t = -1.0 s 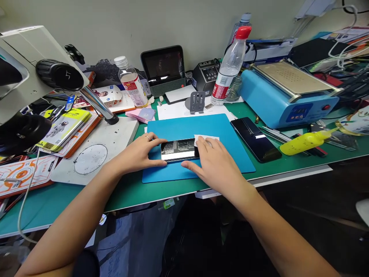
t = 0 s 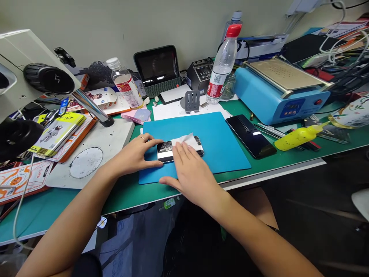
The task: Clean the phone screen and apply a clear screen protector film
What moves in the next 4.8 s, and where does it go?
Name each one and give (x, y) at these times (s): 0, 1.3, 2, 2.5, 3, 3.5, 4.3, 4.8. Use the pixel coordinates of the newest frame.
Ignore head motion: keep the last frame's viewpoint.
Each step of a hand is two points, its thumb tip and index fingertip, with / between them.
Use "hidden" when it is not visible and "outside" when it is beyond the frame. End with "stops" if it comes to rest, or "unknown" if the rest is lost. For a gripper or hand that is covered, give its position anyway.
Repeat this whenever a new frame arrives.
white cleaning wipe: (186, 143) (205, 157) (202, 155) (199, 160) (199, 155) (202, 154) (195, 155) (200, 156)
right hand: (157, 181)/(173, 146) (204, 164)/(202, 152) (204, 154)/(200, 153) (202, 162)/(198, 156) (203, 159)/(200, 152) (204, 159)/(201, 152) (198, 161)/(193, 152) (204, 160)/(201, 154)

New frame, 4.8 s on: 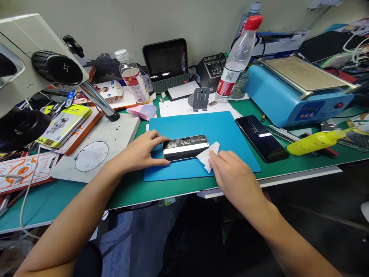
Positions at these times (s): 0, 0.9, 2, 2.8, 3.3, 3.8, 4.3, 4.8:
white cleaning wipe: (208, 156) (185, 143) (180, 144) (180, 148) (177, 149) (176, 151) (170, 149) (175, 143)
left hand: (170, 162)/(171, 140) (171, 162)/(170, 141) (170, 163)/(166, 143) (170, 167)/(167, 140) (171, 170)/(169, 138) (171, 168)/(169, 142) (171, 167)/(168, 144) (165, 152)/(168, 138)
right hand: (212, 161)/(208, 155) (185, 148)/(188, 150) (180, 150)/(180, 149) (177, 155)/(177, 145) (177, 158)/(176, 151) (175, 158)/(177, 155) (170, 153)/(175, 153) (162, 171)/(170, 145)

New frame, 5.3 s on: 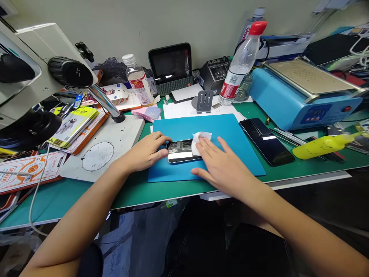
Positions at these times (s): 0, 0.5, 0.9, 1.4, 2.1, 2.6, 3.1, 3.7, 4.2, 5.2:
white cleaning wipe: (201, 143) (177, 141) (176, 153) (214, 157) (209, 149) (210, 151) (168, 147) (205, 150) (206, 140) (195, 138)
left hand: (171, 151)/(173, 143) (176, 170)/(173, 142) (175, 172)/(173, 139) (175, 164)/(175, 141) (175, 165)/(176, 141) (175, 164)/(176, 142) (161, 151)/(173, 137) (169, 145)/(174, 142) (170, 163)/(172, 142) (172, 164)/(173, 143)
right hand: (191, 171)/(195, 145) (157, 180)/(171, 142) (166, 192)/(171, 155) (200, 186)/(207, 156) (190, 180)/(203, 146) (193, 186)/(204, 149) (150, 185)/(162, 147) (196, 184)/(199, 156) (196, 166)/(202, 144) (194, 159)/(192, 141)

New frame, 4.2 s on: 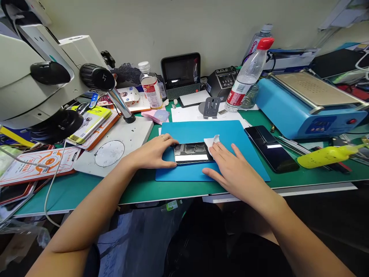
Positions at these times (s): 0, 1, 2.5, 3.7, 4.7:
white cleaning wipe: (212, 144) (201, 141) (215, 158) (215, 150) (219, 152)
left hand: (177, 164)/(179, 144) (179, 165)/(180, 145) (179, 172)/(183, 139) (181, 167)/(182, 144) (182, 166)/(182, 144)
right hand: (201, 168)/(207, 148) (200, 161)/(198, 144) (203, 177)/(207, 159) (195, 168)/(208, 144) (203, 179)/(211, 148)

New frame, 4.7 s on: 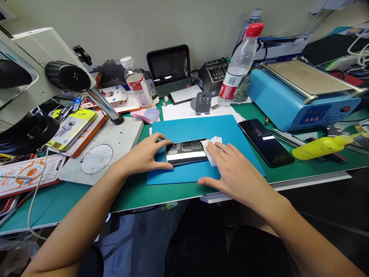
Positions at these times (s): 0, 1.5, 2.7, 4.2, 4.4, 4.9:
white cleaning wipe: (212, 149) (200, 153) (221, 159) (216, 162) (214, 162) (221, 163)
left hand: (174, 167)/(174, 143) (167, 150)/(173, 142) (175, 167)/(174, 144) stops
right hand: (196, 179)/(204, 146) (182, 188)/(185, 153) (218, 150)/(215, 154) (213, 151)/(217, 156) (211, 152)/(215, 156) (217, 152)/(222, 156)

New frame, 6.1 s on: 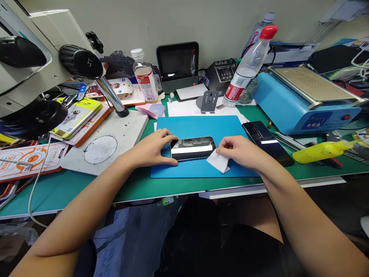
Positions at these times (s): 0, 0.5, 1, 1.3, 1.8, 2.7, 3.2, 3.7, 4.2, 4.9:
white cleaning wipe: (219, 160) (209, 156) (193, 147) (183, 146) (179, 146) (182, 149) (189, 151) (180, 149) (207, 146) (193, 150)
left hand: (178, 164)/(179, 141) (178, 165)/(179, 141) (177, 166)/(178, 141) (177, 165)/(178, 142) (178, 166)/(178, 142) (176, 172)/(179, 140) (176, 171)/(179, 138) (177, 171)/(181, 138) (177, 165)/(179, 140) (177, 166)/(180, 137)
right hand: (215, 150)/(219, 154) (210, 145)/(209, 148) (190, 158)/(186, 152) (181, 154)/(180, 153) (183, 152)/(182, 154) (180, 159)/(177, 154) (180, 179)/(180, 159) (170, 179)/(171, 158) (199, 172)/(198, 147) (179, 191)/(184, 154)

